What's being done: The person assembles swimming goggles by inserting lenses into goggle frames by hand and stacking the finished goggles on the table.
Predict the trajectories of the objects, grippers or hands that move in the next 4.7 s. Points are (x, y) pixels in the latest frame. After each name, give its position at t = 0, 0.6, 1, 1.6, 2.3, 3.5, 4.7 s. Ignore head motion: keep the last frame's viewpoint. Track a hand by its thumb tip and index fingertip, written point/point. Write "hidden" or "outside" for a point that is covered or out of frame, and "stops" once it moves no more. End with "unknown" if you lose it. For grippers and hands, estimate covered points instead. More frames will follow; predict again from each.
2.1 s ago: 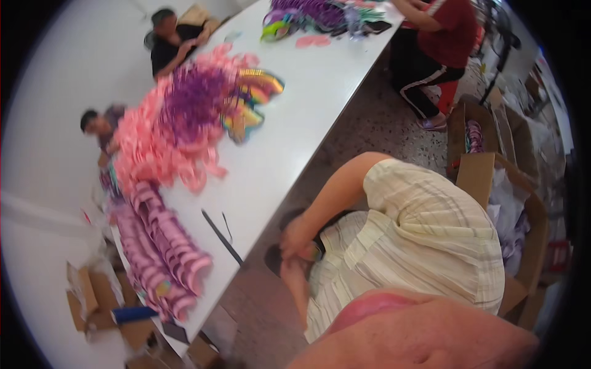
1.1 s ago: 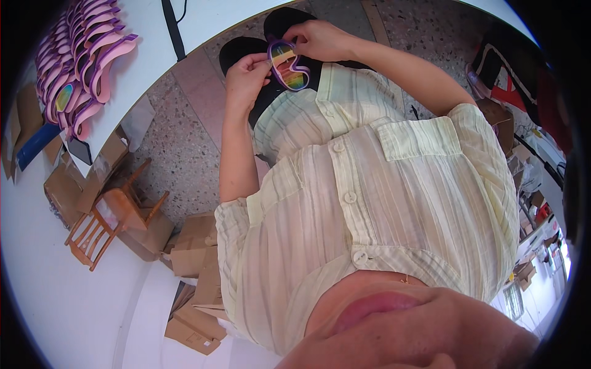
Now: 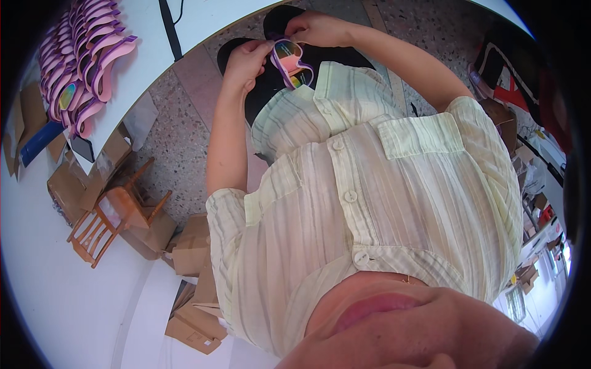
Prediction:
purple and pink swimming goggles: (291, 65) (270, 58) outside outside outside stops
left hand: (272, 45)/(274, 48) (241, 58)/(247, 56) (235, 9)/(182, 0) outside outside outside outside
right hand: (293, 39)/(290, 37) (282, 61)/(269, 42) outside outside outside outside outside

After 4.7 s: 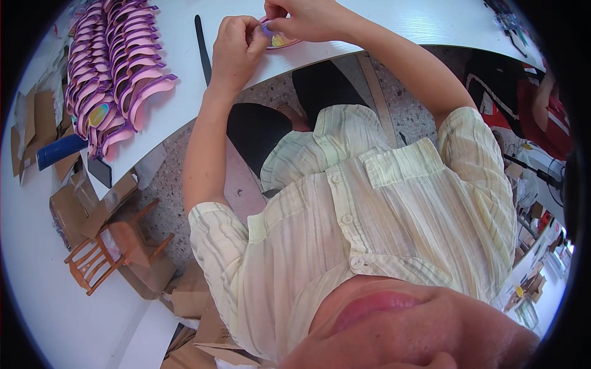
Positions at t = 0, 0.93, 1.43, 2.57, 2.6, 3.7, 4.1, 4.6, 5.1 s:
purple and pink swimming goggles: (278, 33) (280, 30) (279, 31) (267, 18) (266, 18) (293, 33) (304, 37) (305, 32) (302, 38)
left hand: (261, 30)/(254, 25) (261, 28)/(253, 23) (264, 27)/(252, 23) (270, 36)/(256, 14) (270, 36)/(257, 14) (285, 49)/(286, 18) (282, 55)/(282, 25) (280, 57)/(269, 24) (291, 64)/(267, 30)
right hand: (273, 23)/(274, 15) (279, 17)/(275, 4) (282, 20)/(273, 7) (297, 21)/(296, 15) (296, 20)/(295, 14) (291, 23)/(292, 16) (329, 15)/(322, 10) (335, 31)/outside (328, 47)/(320, 4)

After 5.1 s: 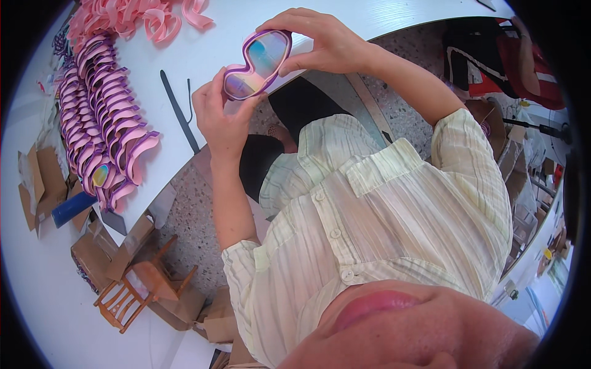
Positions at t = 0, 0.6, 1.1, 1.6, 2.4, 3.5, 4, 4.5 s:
purple and pink swimming goggles: (258, 68) (255, 72) (260, 84) (273, 83) (265, 85) (264, 96) (265, 103) (266, 108)
left hand: (257, 96)/(224, 70) (256, 98)/(226, 72) (267, 105)/(239, 76) (274, 110)/(240, 78) (275, 103)/(247, 73) (268, 116)/(238, 87) (276, 122)/(239, 91) (275, 120)/(245, 93)
right hand: (284, 70)/(262, 31) (288, 65)/(272, 40) (294, 79)/(285, 74) (297, 94)/(267, 52) (261, 79)/(259, 71) (286, 109)/(251, 66) (283, 121)/(253, 75) (277, 124)/(258, 93)

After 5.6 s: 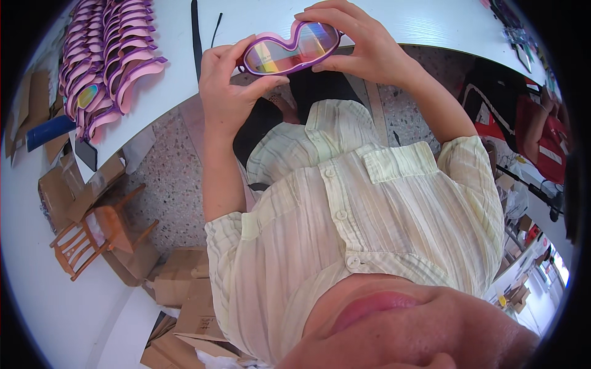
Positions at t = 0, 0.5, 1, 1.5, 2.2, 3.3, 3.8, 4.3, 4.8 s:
purple and pink swimming goggles: (291, 52) (289, 51) (293, 55) (283, 48) (252, 7) outside outside outside outside
left hand: (279, 79)/(252, 39) (267, 80)/(245, 44) (276, 80)/(254, 43) (290, 70)/(268, 32) (291, 54)/(271, 24) (228, 94)/(223, 84) (231, 98)/(226, 88) (217, 101)/(215, 89) (294, 71)/(295, 53)
right hand: (322, 63)/(304, 18) (324, 60)/(313, 14) (309, 27)/(316, 26) (276, 32)/(285, 24) (280, 37)/(280, 13) outside outside (208, 12)/(207, 8) outside

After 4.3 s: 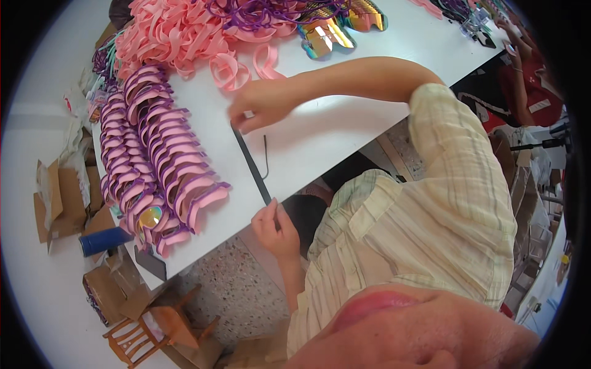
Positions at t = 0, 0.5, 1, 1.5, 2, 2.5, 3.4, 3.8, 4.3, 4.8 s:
pink silicone goggle frame: (267, 62) (255, 62) (309, 110) (331, 115) (289, 132) (288, 123) (294, 146) stops
iridescent goggle lens: hidden hidden hidden hidden hidden (319, 126) (319, 134) (310, 143) stops
left hand: (277, 211)/(273, 201) (336, 173)/(332, 157) (303, 121)/(307, 118) (324, 120)/(312, 115) (281, 131)/(281, 137) (293, 151)/(289, 140) (271, 150)/(275, 141) (270, 148)/(278, 140) (277, 151)/(288, 142) (281, 155)/(293, 135)
right hand: (247, 133)/(243, 128) (262, 62)/(253, 60) (346, 125)/(350, 118) (367, 31)/(362, 18) (385, 25)/(384, 11) (334, 114)/(317, 106) (338, 135)/(325, 119) (327, 146)/(312, 126) stops

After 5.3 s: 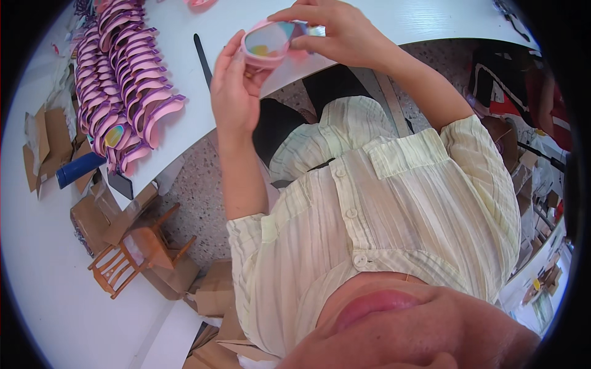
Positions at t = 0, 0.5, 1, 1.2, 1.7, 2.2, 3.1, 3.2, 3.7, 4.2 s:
pink silicone goggle frame: (270, 48) (287, 56) (285, 57) (285, 55) (284, 53) (286, 50) (278, 46) (281, 46) (278, 51) (285, 56)
iridescent goggle lens: (277, 39) (291, 50) (286, 53) (285, 52) (284, 50) (285, 47) (279, 42) (282, 42) (277, 49) (283, 55)
left hand: (238, 56)/(242, 34) (287, 73)/(270, 43) (291, 80)/(274, 44) (287, 78)/(271, 41) (286, 77)/(267, 46) (289, 71)/(265, 43) (293, 63)/(260, 37) (295, 65)/(265, 36) (286, 67)/(269, 37) (288, 63)/(273, 42)
right hand: (299, 46)/(275, 23) (314, 50)/(289, 31) (303, 52)/(283, 23) (303, 50)/(287, 19) (302, 52)/(282, 22) (309, 51)/(290, 20) (303, 42)/(301, 32) (304, 45)/(302, 37) (298, 42)/(302, 37) (300, 55)/(303, 47)

